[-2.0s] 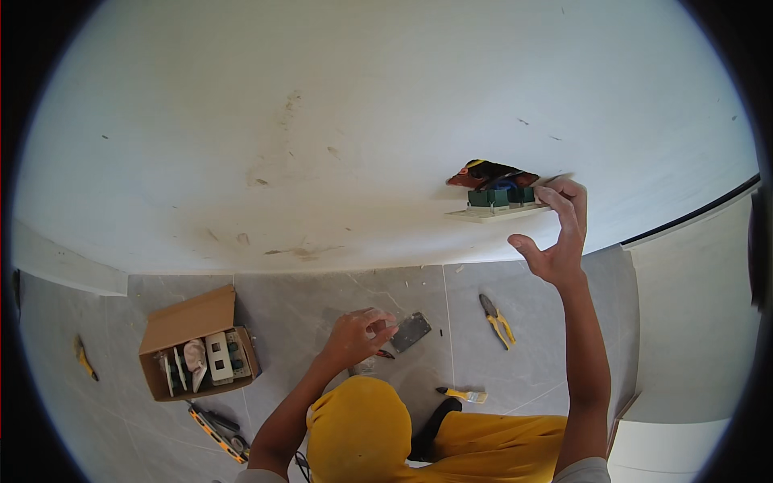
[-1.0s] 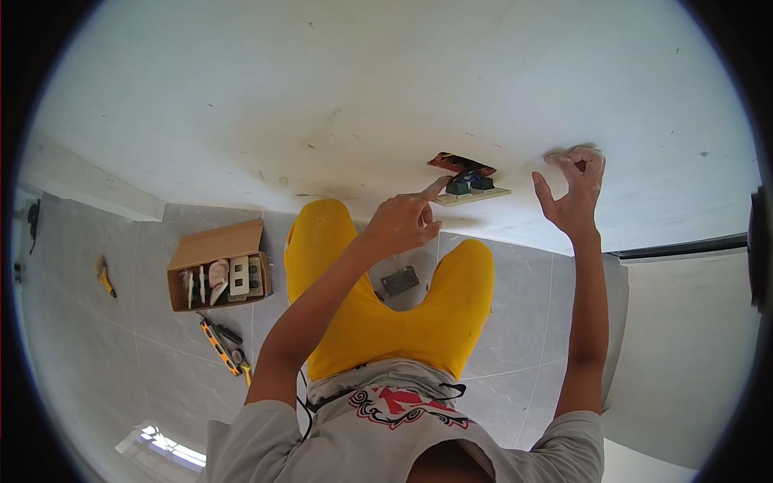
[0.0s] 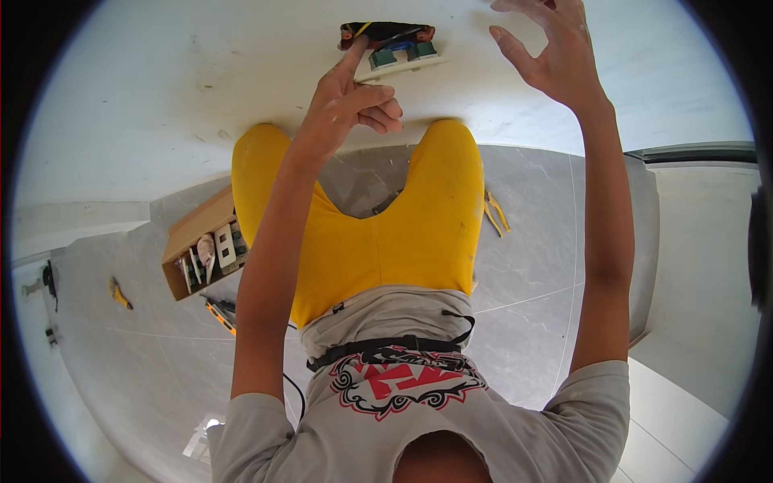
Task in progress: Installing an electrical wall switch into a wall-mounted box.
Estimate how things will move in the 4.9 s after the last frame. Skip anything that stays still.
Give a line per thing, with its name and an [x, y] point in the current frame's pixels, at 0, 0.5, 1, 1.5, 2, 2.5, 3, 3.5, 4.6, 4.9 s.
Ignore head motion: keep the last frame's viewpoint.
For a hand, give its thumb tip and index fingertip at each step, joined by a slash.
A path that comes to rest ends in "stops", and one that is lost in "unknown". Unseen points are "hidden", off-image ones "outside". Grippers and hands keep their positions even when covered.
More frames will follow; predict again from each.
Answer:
left hand: [383, 88]/[371, 47] [386, 92]/[374, 52] [373, 182]/[367, 156] [378, 204]/[376, 180] [376, 206]/[375, 180] [375, 205]/[375, 179] [375, 206]/[375, 180] [375, 205]/[375, 180] [369, 178]/[367, 161] [307, 95]/[285, 86]
right hand: [504, 29]/[507, 5] [488, 53]/[493, 36] [463, 167]/[463, 162] [454, 161]/[455, 159] stops

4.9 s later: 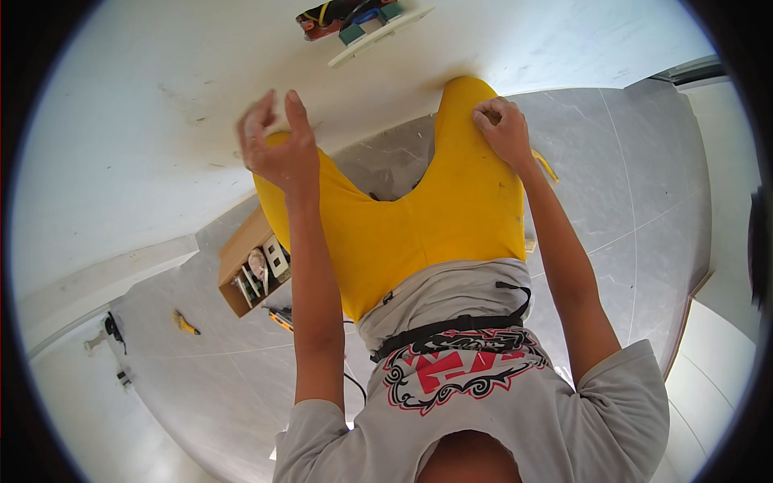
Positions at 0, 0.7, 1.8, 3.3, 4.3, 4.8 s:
small clear packet of screws: hidden hidden hidden hidden [463, 110] [436, 174]
left hand: [300, 95]/[275, 94] [327, 27]/[179, 42] [337, 81]/[338, 26] [204, 96]/[124, 115] [390, 153]/[387, 145] [432, 182]/[426, 178]
right hand: [478, 114]/[478, 112] [480, 116]/[479, 114] [422, 1]/[349, 8] [463, 171]/[459, 167] [463, 107]/[463, 108] [445, 183]/[443, 179]

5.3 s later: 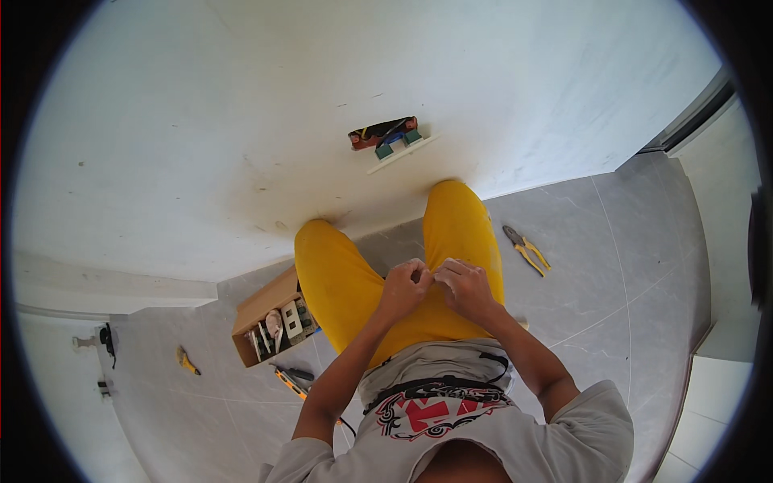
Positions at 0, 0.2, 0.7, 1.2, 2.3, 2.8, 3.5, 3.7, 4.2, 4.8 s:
white switch plate with green modules: [401, 149] [401, 149] [401, 149] [401, 149] [401, 149] [401, 149] [399, 147] [398, 142] [392, 141] [385, 139]
small clear packet of screws: [432, 275] [431, 275] [438, 266] [430, 244] hidden hidden hidden hidden hidden hidden
left hand: [430, 271]/[426, 275] [426, 264]/[425, 268] [425, 263]/[430, 267] [431, 252]/[434, 255] [350, 345]/[342, 333] [374, 214]/[359, 199] [386, 160]/[368, 158] [384, 160]/[366, 157] [386, 153]/[353, 146] [368, 156]/[338, 155]
right hand: [440, 279]/[438, 277] [434, 278]/[435, 276] [448, 245]/[449, 243] [438, 230]/[439, 219] [502, 245]/[503, 255] [486, 267]/[491, 269] [470, 174]/[477, 157] [417, 148]/[434, 124] [409, 146]/[430, 131] [399, 144]/[431, 131]

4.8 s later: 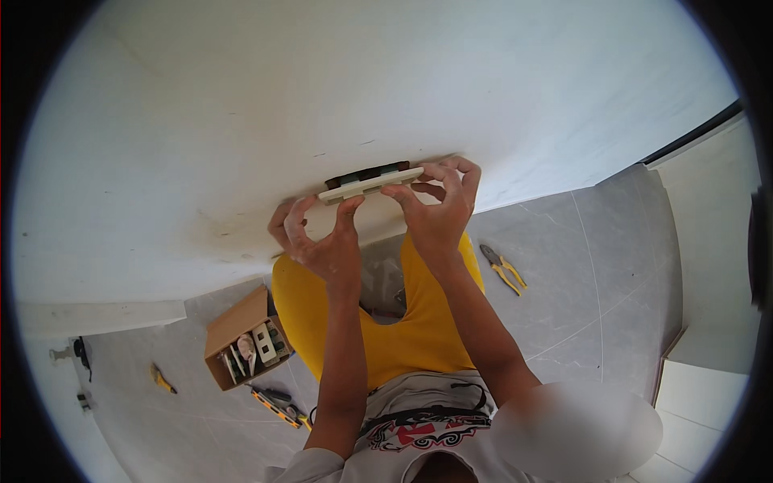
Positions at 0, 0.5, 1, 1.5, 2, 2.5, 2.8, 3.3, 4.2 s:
left hand: [347, 193]/[312, 197] [357, 196]/[321, 199] [359, 196]/[331, 201] [361, 191]/[326, 198] [356, 192]/[325, 199] [350, 199]/[320, 206] [347, 193]/[324, 206] [351, 196]/[320, 192] [341, 184]/[319, 196]

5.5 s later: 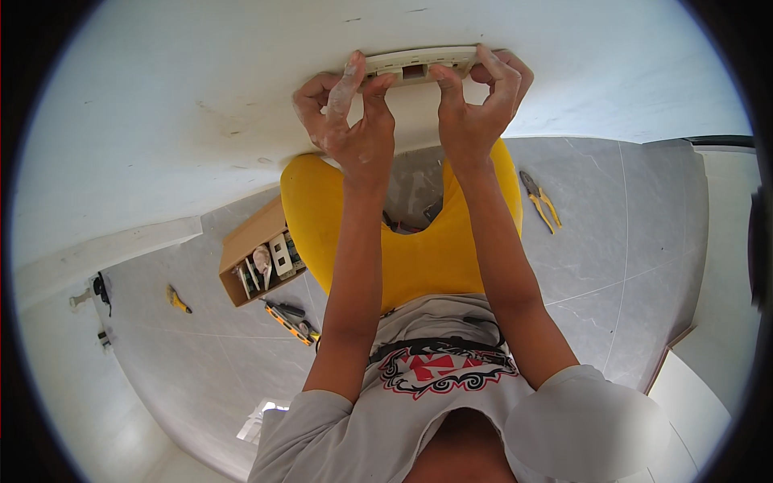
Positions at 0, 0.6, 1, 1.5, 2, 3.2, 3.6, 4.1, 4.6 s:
white switch plate with green modules: [415, 65] [416, 65] [421, 76] [431, 86] [448, 89] [415, 126] [409, 134] [416, 131] [416, 117]
left hand: [368, 83]/[365, 57] [376, 78]/[366, 52] [397, 95]/[366, 85] [407, 98]/[393, 96] [413, 107]/[407, 100] [408, 104]/[384, 90] [392, 110]/[386, 96] [411, 119]/[380, 95] [404, 117]/[365, 87]
right hand: [426, 66]/[475, 47] [422, 64]/[476, 44] [447, 85]/[479, 71] [465, 98]/[494, 85] [475, 100]/[508, 92] [460, 89]/[453, 70] [446, 86]/[429, 73] [438, 85]/[431, 74] [417, 72]/[422, 61]

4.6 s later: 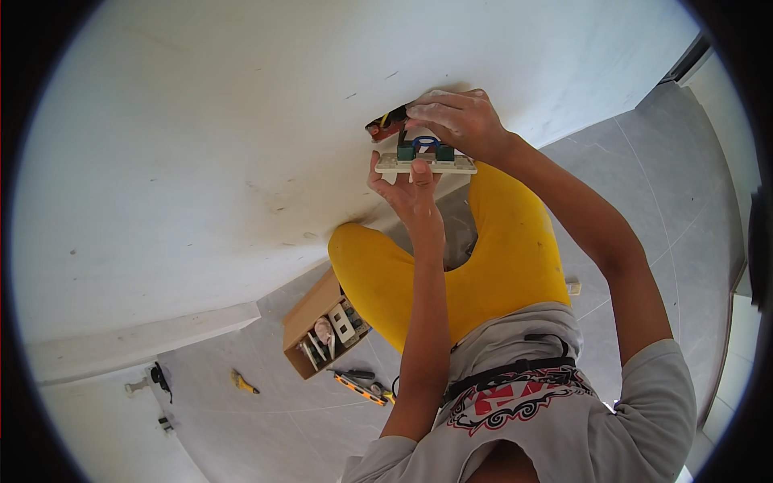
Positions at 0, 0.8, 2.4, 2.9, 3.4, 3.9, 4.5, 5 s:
white switch plate with green modules: [425, 162] [423, 180] [427, 168] stops
left hand: [415, 164]/[378, 150] [400, 167]/[384, 146] [362, 169]/[364, 121] [361, 173]/[371, 111] [336, 176]/[343, 127] [429, 300]/[439, 269] [433, 305]/[432, 288] [403, 320]/[410, 310]
right hand: [415, 125]/[414, 115] [440, 138]/[421, 140] [458, 126]/[435, 115] [446, 115]/[411, 90] [459, 114]/[436, 97] [554, 289]/[549, 271] [582, 258]/[583, 243] [566, 328]/[578, 309]

